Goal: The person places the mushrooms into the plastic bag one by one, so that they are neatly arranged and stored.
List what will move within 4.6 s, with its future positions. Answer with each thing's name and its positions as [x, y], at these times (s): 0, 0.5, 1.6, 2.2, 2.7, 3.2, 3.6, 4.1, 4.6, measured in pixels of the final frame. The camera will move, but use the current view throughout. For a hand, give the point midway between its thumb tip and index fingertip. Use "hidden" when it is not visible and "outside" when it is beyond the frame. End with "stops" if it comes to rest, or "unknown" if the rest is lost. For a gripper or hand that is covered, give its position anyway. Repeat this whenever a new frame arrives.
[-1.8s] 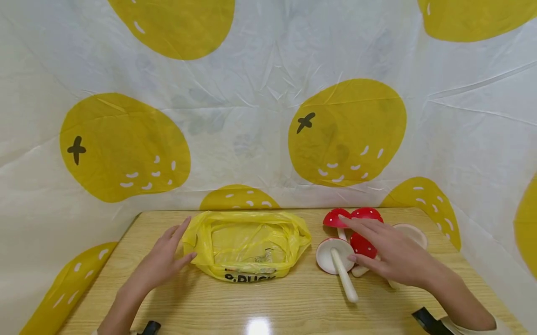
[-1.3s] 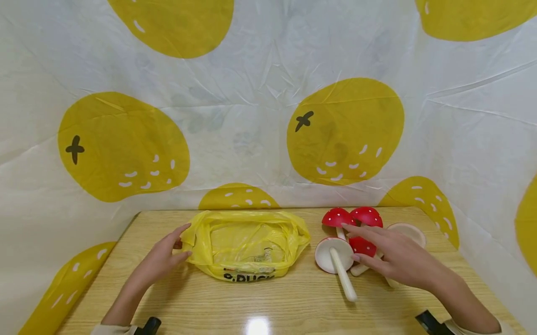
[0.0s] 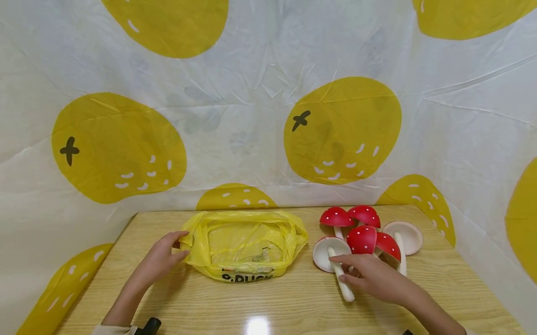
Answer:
red toy mushroom with white stem: [334, 261] [328, 261] [324, 260] [324, 261] [320, 256] [312, 249] [308, 237] [298, 226] [284, 221]
right hand: [339, 273] [338, 275] [335, 282] [332, 280] [331, 273] [325, 266] [320, 252] [309, 242] [295, 235]

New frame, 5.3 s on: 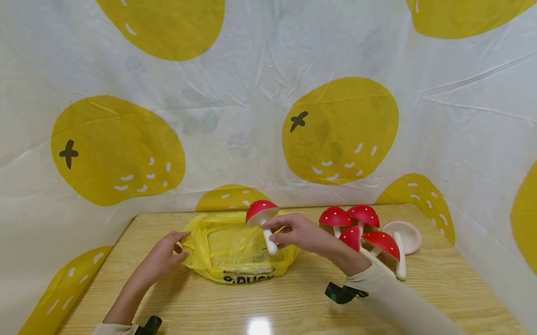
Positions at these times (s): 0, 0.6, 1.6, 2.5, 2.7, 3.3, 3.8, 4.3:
red toy mushroom with white stem: [263, 221] [247, 225] [221, 230] [217, 232] stops
right hand: [270, 235] [253, 238] [222, 243] [216, 250] [216, 251] [222, 254] [241, 249] [269, 250]

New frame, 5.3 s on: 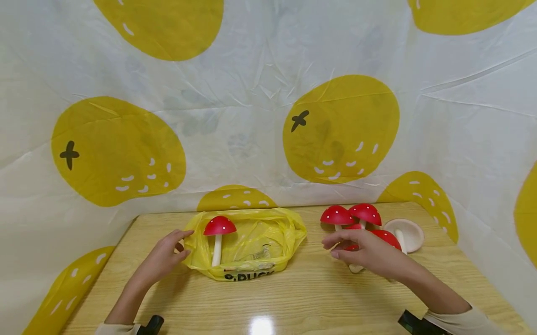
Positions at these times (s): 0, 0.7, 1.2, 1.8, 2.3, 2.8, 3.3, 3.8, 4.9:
red toy mushroom with white stem: [359, 248] [359, 248] [359, 248] [360, 250] [359, 249] [358, 247] [355, 244] [351, 232] [320, 219]
right hand: [333, 253] [370, 250] [378, 258] [378, 269] [381, 280] [371, 276] [372, 266] [364, 251] [330, 233]

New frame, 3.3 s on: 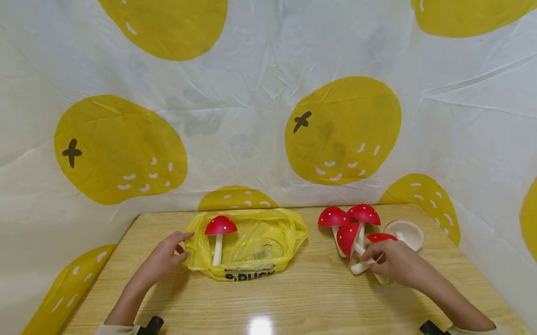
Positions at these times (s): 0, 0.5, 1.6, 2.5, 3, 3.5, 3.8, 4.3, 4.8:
red toy mushroom with white stem: [356, 246] [353, 233] [321, 220] [287, 220] [272, 218] [262, 217] [256, 220] [249, 221] [247, 230]
right hand: [373, 267] [365, 253] [331, 234] [295, 233] [278, 231] [264, 228] [257, 233] [248, 235] [243, 246]

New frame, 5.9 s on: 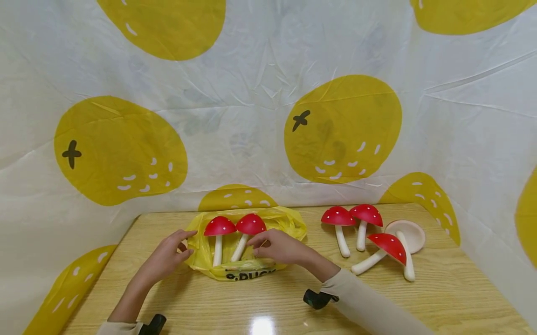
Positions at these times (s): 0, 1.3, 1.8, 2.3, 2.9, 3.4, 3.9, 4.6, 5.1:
red toy mushroom with white stem: [338, 225] [338, 225] [338, 225] [338, 225] [338, 226] [333, 225] [328, 221] [311, 211] [294, 211]
right hand: [255, 251] [327, 237] [340, 239] [347, 237] [343, 242] [338, 241] [331, 235] [314, 225] [295, 226]

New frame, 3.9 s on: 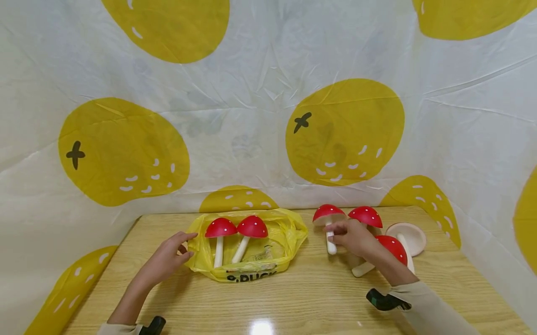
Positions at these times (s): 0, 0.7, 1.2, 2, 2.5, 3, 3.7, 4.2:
red toy mushroom with white stem: [329, 223] [312, 213] [295, 213] [275, 223] [275, 230] stops
right hand: [332, 237] [315, 227] [296, 228] [275, 238] [273, 248] [282, 249] [319, 241] [344, 234]

